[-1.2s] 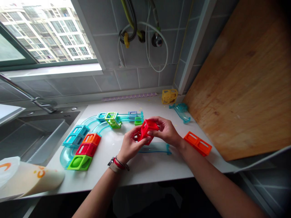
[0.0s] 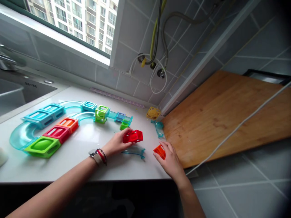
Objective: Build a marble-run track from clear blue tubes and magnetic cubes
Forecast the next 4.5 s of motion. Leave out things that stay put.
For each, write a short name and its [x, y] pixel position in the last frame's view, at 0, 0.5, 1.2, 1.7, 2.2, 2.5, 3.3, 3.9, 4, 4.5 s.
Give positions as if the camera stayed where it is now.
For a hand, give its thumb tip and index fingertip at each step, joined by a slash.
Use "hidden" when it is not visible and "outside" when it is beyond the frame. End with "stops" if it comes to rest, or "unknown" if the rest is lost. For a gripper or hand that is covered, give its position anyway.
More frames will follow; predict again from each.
red magnetic cube: [134, 137] [133, 134] [128, 134] [137, 134] [136, 136] stops
orange magnetic cube: [160, 152] [156, 136] [139, 134] [147, 135] [145, 137] [142, 137] stops
red magnetic cube: [58, 134] [58, 134] [58, 134] [58, 134] [58, 134] [58, 134] [58, 131] [59, 135] [61, 136] [66, 141]
left hand: [134, 143]/[134, 134] [134, 136]/[133, 130] [133, 136]/[131, 126] [133, 140]/[132, 128] [132, 138]/[133, 132] [103, 139]/[105, 131] [66, 134]/[58, 122] [68, 138]/[66, 125] [65, 138]/[65, 128] [70, 148]/[60, 131]
right hand: [156, 154]/[158, 142] [158, 136]/[159, 127] [138, 134]/[141, 126] [144, 141]/[145, 130] [145, 143]/[146, 133] [155, 136]/[155, 130] [67, 131]/[62, 118] [72, 125]/[67, 117] [72, 126]/[66, 118] [91, 120]/[76, 118]

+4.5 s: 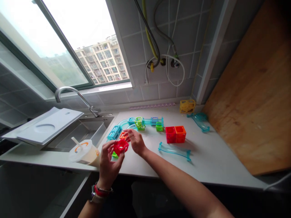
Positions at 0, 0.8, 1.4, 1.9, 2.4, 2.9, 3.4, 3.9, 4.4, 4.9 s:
red magnetic cube: [121, 147] [195, 160] [176, 128] [171, 128] [172, 129] [171, 128] stops
left hand: [124, 151]/[116, 141] [182, 179]/[192, 180] [158, 147]/[157, 144] [157, 147]/[157, 148] [161, 140]/[158, 132] [168, 135]/[168, 127] [169, 135]/[168, 128] [161, 140]/[158, 126] [122, 156]/[126, 146] unknown
right hand: [129, 131]/[123, 132] [195, 163]/[197, 147] [178, 131]/[172, 119] [172, 130]/[166, 120] [173, 133]/[169, 125] [174, 133]/[170, 117] [174, 134]/[168, 119] [199, 136]/[202, 124] [199, 138]/[195, 137] [198, 138]/[195, 140]

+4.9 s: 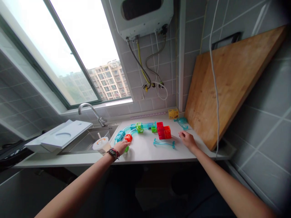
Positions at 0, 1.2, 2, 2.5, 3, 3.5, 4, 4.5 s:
green magnetic cube: [126, 148] [126, 148] [126, 148] [128, 146] [130, 145] [133, 147] [137, 144] [138, 143]
right hand: [179, 133]/[179, 136] [179, 134]/[178, 136] [180, 135]/[179, 136] [126, 151]/[125, 144] [126, 151]/[125, 146] [130, 152]/[129, 146] [133, 146]/[135, 142] [135, 144]/[136, 140]

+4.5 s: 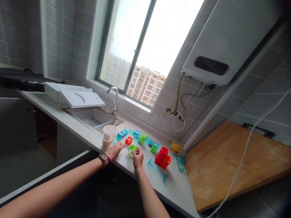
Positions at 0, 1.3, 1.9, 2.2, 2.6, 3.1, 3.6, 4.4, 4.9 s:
green magnetic cube: [132, 150] [153, 162] [158, 161] [160, 161] [157, 164] [151, 161] stops
left hand: [120, 150]/[126, 147] [137, 159]/[140, 157] [156, 156]/[157, 155] [160, 164]/[163, 156] [153, 163]/[161, 158] [147, 161]/[153, 156] [147, 159]/[151, 155] [146, 161]/[151, 156] [146, 161]/[151, 157]
right hand: [134, 149]/[136, 147] [155, 169]/[155, 168] [159, 167]/[164, 160] [160, 169]/[166, 161] [157, 169]/[162, 163] [169, 151]/[168, 148] [148, 139]/[148, 134] [149, 140]/[144, 134] [150, 138]/[147, 135]

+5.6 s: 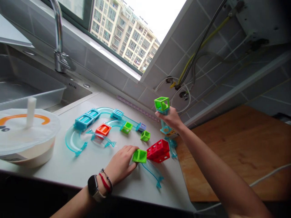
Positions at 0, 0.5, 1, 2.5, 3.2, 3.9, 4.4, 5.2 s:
green magnetic cube: [140, 156] [136, 148] [132, 145] [137, 149] [137, 149] [137, 149] [139, 165] [146, 187]
green magnetic cube: [162, 104] [207, 136] [200, 162] [136, 176] [137, 165] [156, 180] [157, 180] [153, 186]
straight clear blue tube: [165, 123] [192, 154] [186, 171] [179, 164] [177, 164] stops
left hand: [134, 162]/[140, 151] [134, 154]/[134, 144] [134, 151]/[135, 139] [143, 182]/[141, 166] [140, 162]/[139, 163] [141, 160]/[142, 143] [139, 173]/[142, 154] [146, 192]/[160, 174]
right hand: [157, 114]/[158, 113] [196, 138]/[192, 134] [188, 160]/[187, 159] [174, 164]/[177, 157] [179, 176]/[176, 166] [162, 189]/[157, 172] [163, 188]/[159, 171] [160, 185]/[154, 193]

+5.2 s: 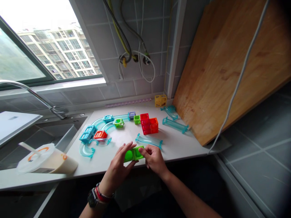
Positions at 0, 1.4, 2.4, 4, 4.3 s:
green magnetic cube: [129, 156] [129, 155] [115, 120] [122, 139] [124, 143]
green magnetic cube: [139, 153] [127, 148] [116, 114] [126, 132] [128, 135]
green magnetic cube: [119, 123] [119, 123] [116, 126] [119, 146] [121, 150]
left hand: [135, 158]/[133, 143] [114, 145]/[111, 133] [113, 130]/[116, 124] unknown
right hand: [140, 149]/[146, 156] [137, 158]/[139, 145] [117, 122]/[116, 116] [117, 148]/[123, 138] [120, 153]/[125, 142]

